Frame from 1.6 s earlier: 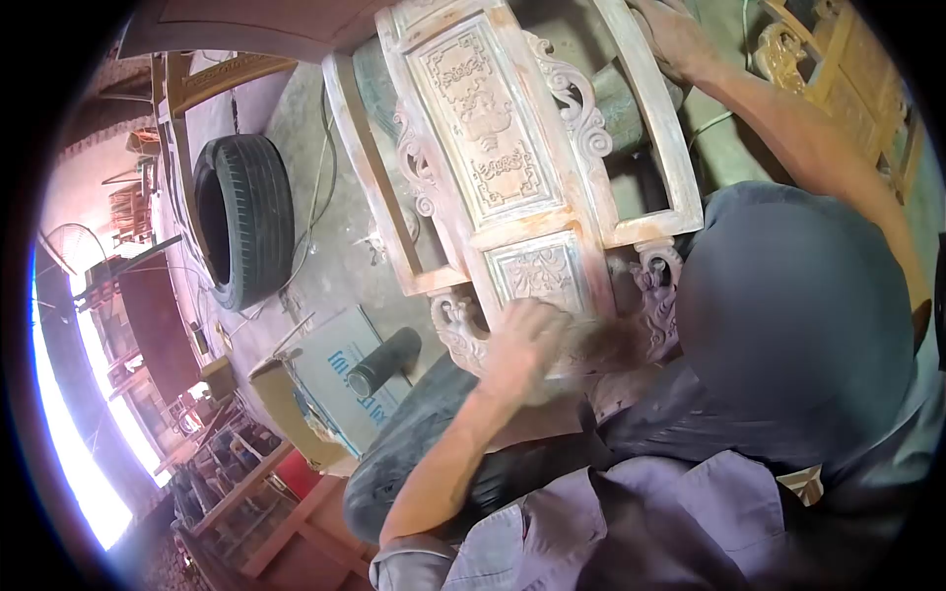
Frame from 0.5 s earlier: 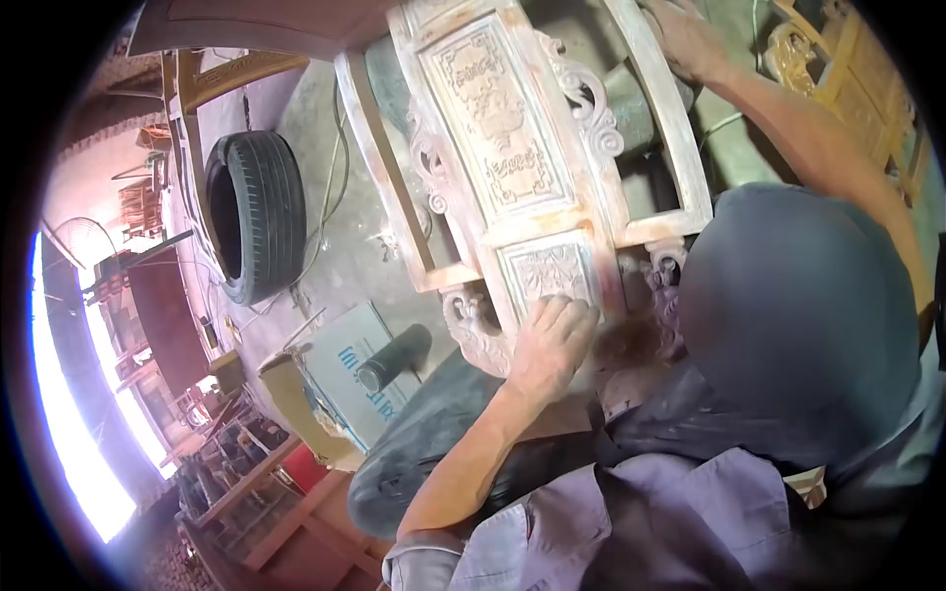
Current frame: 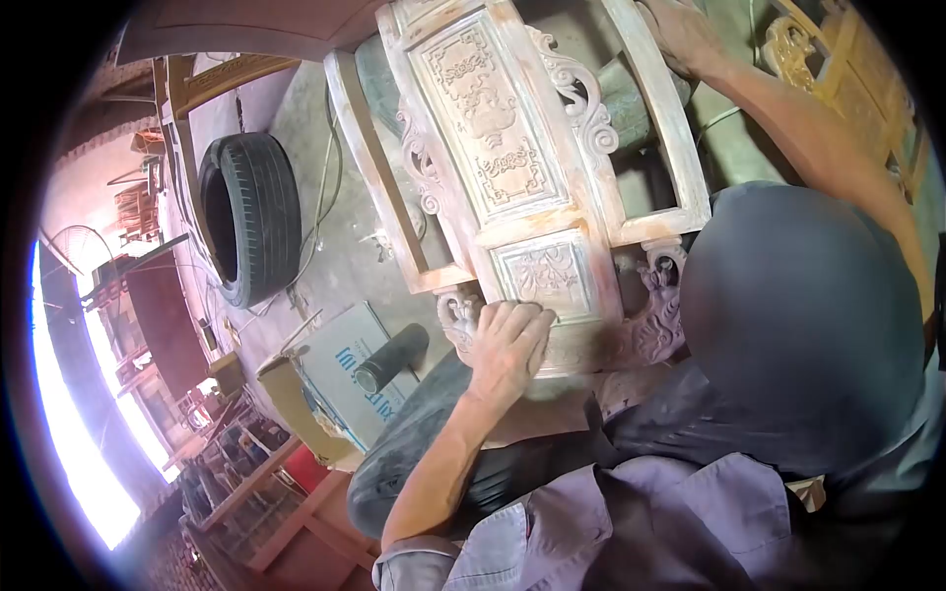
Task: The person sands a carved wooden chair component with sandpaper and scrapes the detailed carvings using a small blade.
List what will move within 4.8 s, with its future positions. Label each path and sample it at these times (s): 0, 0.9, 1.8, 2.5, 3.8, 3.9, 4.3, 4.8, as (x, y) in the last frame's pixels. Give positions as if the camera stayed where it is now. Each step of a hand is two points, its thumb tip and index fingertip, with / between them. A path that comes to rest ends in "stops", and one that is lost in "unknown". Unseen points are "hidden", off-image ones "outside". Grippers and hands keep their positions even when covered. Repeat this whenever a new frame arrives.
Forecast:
small folded sandpaper piece: (553, 319) (510, 303) (526, 302) (516, 290) (542, 351) (574, 350) (565, 350) (555, 349)
left hand: (546, 332)/(551, 314) (500, 328)/(509, 311) (516, 339)/(526, 324) (510, 332)/(519, 312) (542, 350)/(541, 337) (571, 349)/(573, 336) (560, 350)/(560, 336) (553, 354)/(552, 339)
right hand: (637, 5)/outside (635, 4)/outside (635, 33)/(618, 7) (639, 27)/outside (637, 3)/outside (636, 5)/outside (638, 2)/outside (633, 9)/outside

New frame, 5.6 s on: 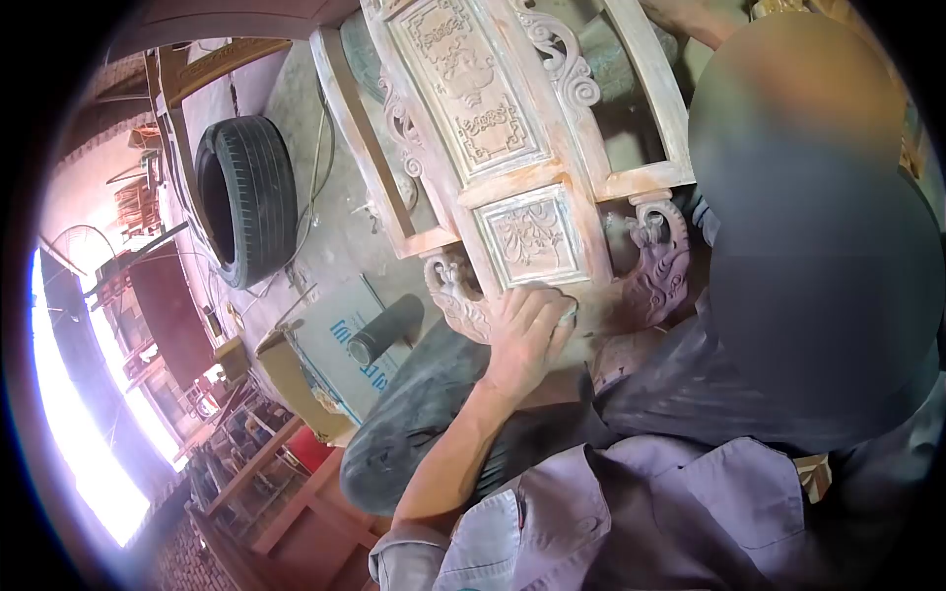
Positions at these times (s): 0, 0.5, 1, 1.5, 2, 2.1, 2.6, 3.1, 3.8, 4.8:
small folded sandpaper piece: (571, 310) (581, 312) (590, 314) (597, 320) (594, 331) (574, 331) (483, 331) (492, 331) (529, 327) (372, 329)
left hand: (569, 317)/(569, 303) (594, 320)/(596, 301) (601, 311)/(593, 311) (592, 323)/(593, 315) (587, 346)/(596, 328) (563, 348)/(572, 328) (486, 321)/(480, 321) (496, 325)/(488, 322) (521, 342)/(523, 324) (372, 329)/(366, 327)

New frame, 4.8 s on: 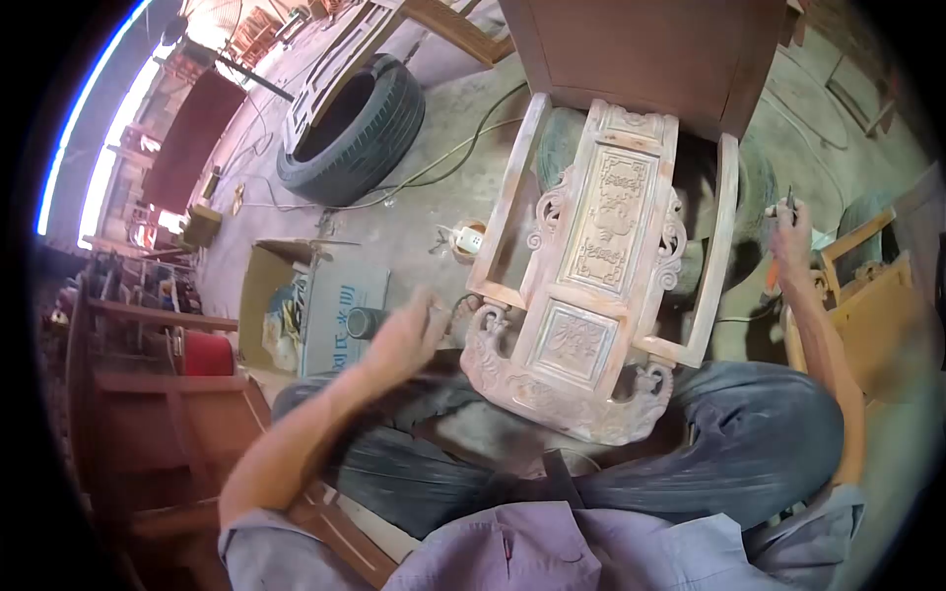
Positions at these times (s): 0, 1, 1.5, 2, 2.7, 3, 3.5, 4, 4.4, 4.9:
small folded sandpaper piece: (440, 313) (465, 289) (517, 303) (537, 295) (529, 281) (536, 248) (557, 202) (538, 255) (446, 243) (528, 244)
small blade with orange handle: (778, 259) hidden hidden (748, 229) (749, 228) (749, 226) (749, 225) (750, 227) (751, 236) (602, 294)
left hand: (443, 313)/(434, 308) (470, 293)/(465, 281) (519, 305)/(516, 299) (528, 294)/(527, 291) (535, 276)/(531, 273) (546, 243)/(540, 241) (559, 201)/(554, 200) (541, 252)/(533, 251) (444, 243)/(458, 229) (540, 255)/(538, 233)
right hand: (782, 203)/(775, 203) outside (717, 211)/(697, 174) (709, 205)/(698, 182) (707, 204)/(700, 186) (708, 204)/(701, 186) (707, 205)/(701, 192) (707, 205)/(703, 196) (711, 214)/(705, 197) (538, 246)/(552, 261)

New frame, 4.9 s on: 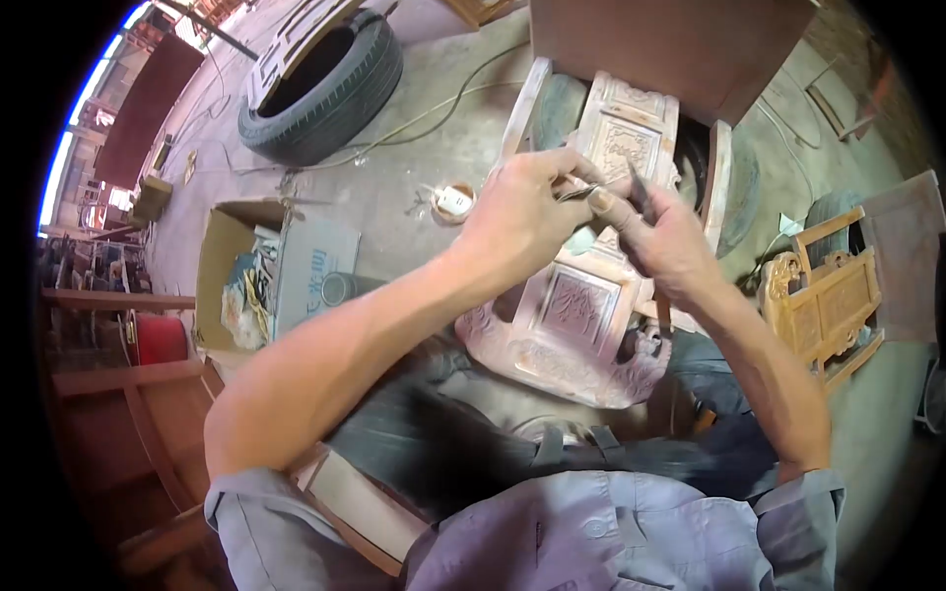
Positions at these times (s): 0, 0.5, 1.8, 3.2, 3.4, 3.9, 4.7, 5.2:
small folded sandpaper piece: (579, 199) (545, 195) (591, 238) (698, 202) (704, 214) (566, 273) stops
small blade with orange handle: (653, 254) (625, 373) (613, 262) (736, 274) (749, 278) (604, 306) (599, 304) (594, 304)
left hand: (598, 210)/(588, 189) (530, 177)/(523, 192) (570, 227)/(569, 233) (673, 167)/(671, 168) (673, 193)/(667, 197) (485, 188)/(469, 171) (502, 204)/(485, 188) (503, 203)/(487, 188)
right hand: (595, 202)/(598, 219) (647, 283)/(612, 310) (614, 262)/(619, 251) (696, 224)/(693, 203) (699, 228)/(699, 211) (580, 288)/(582, 278) (579, 286)/(575, 269) (579, 286)/(574, 269)

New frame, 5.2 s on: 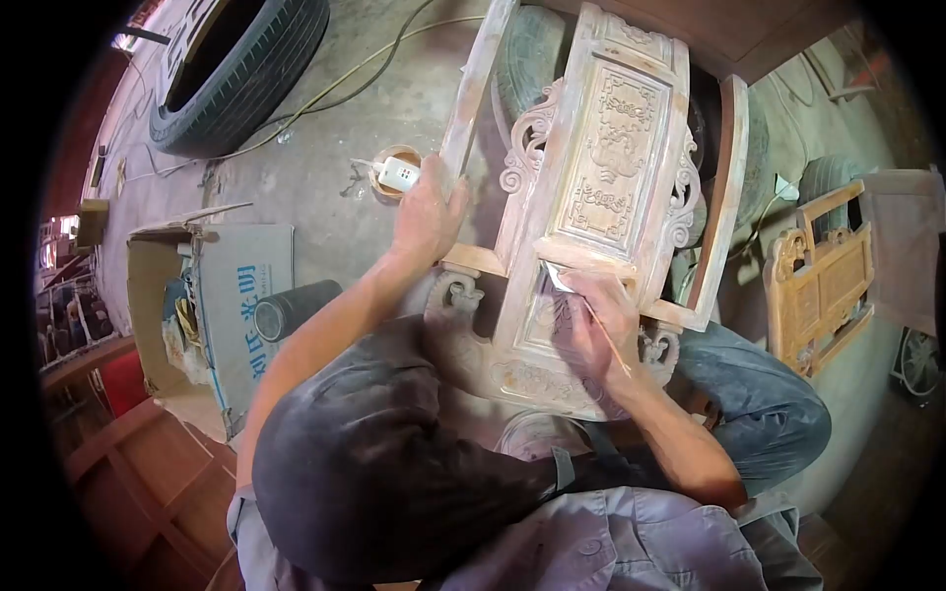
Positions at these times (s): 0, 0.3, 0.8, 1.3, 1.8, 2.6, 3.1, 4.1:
small folded sandpaper piece: (560, 278) (557, 280) (624, 308) (626, 308) (669, 249) (641, 241) (603, 234) (567, 235)
small blade with orange handle: (597, 324) (593, 322) (620, 371) (619, 371) (714, 246) (670, 206) (665, 232) (631, 257)
right hand: (575, 296)/(570, 278) (571, 300)/(568, 280) (622, 332)/(628, 318) (623, 329)/(631, 317) (688, 257)/(675, 250) (653, 239)/(640, 235) (626, 238)/(616, 237) (590, 246)/(582, 235)

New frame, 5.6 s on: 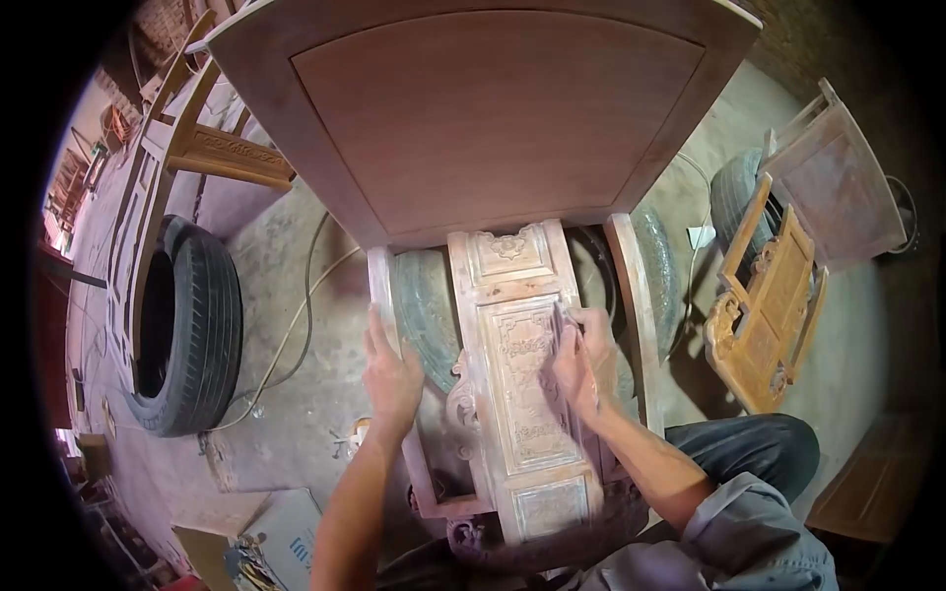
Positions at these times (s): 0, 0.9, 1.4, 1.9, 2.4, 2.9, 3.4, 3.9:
small folded sandpaper piece: (562, 321) (496, 310) (492, 316) (556, 254) (556, 260) (549, 267) (541, 245) (537, 234)
small blade with orange handle: (582, 355) (542, 321) (541, 330) (583, 205) (586, 221) (593, 247) (578, 264) (565, 269)
right hand: (569, 330)/(572, 319) (513, 317)/(504, 303) (510, 325)/(505, 317) (560, 245)/(559, 248) (561, 249)/(558, 253) (563, 263)/(558, 266) (555, 257)/(557, 251) (546, 248)/(549, 240)

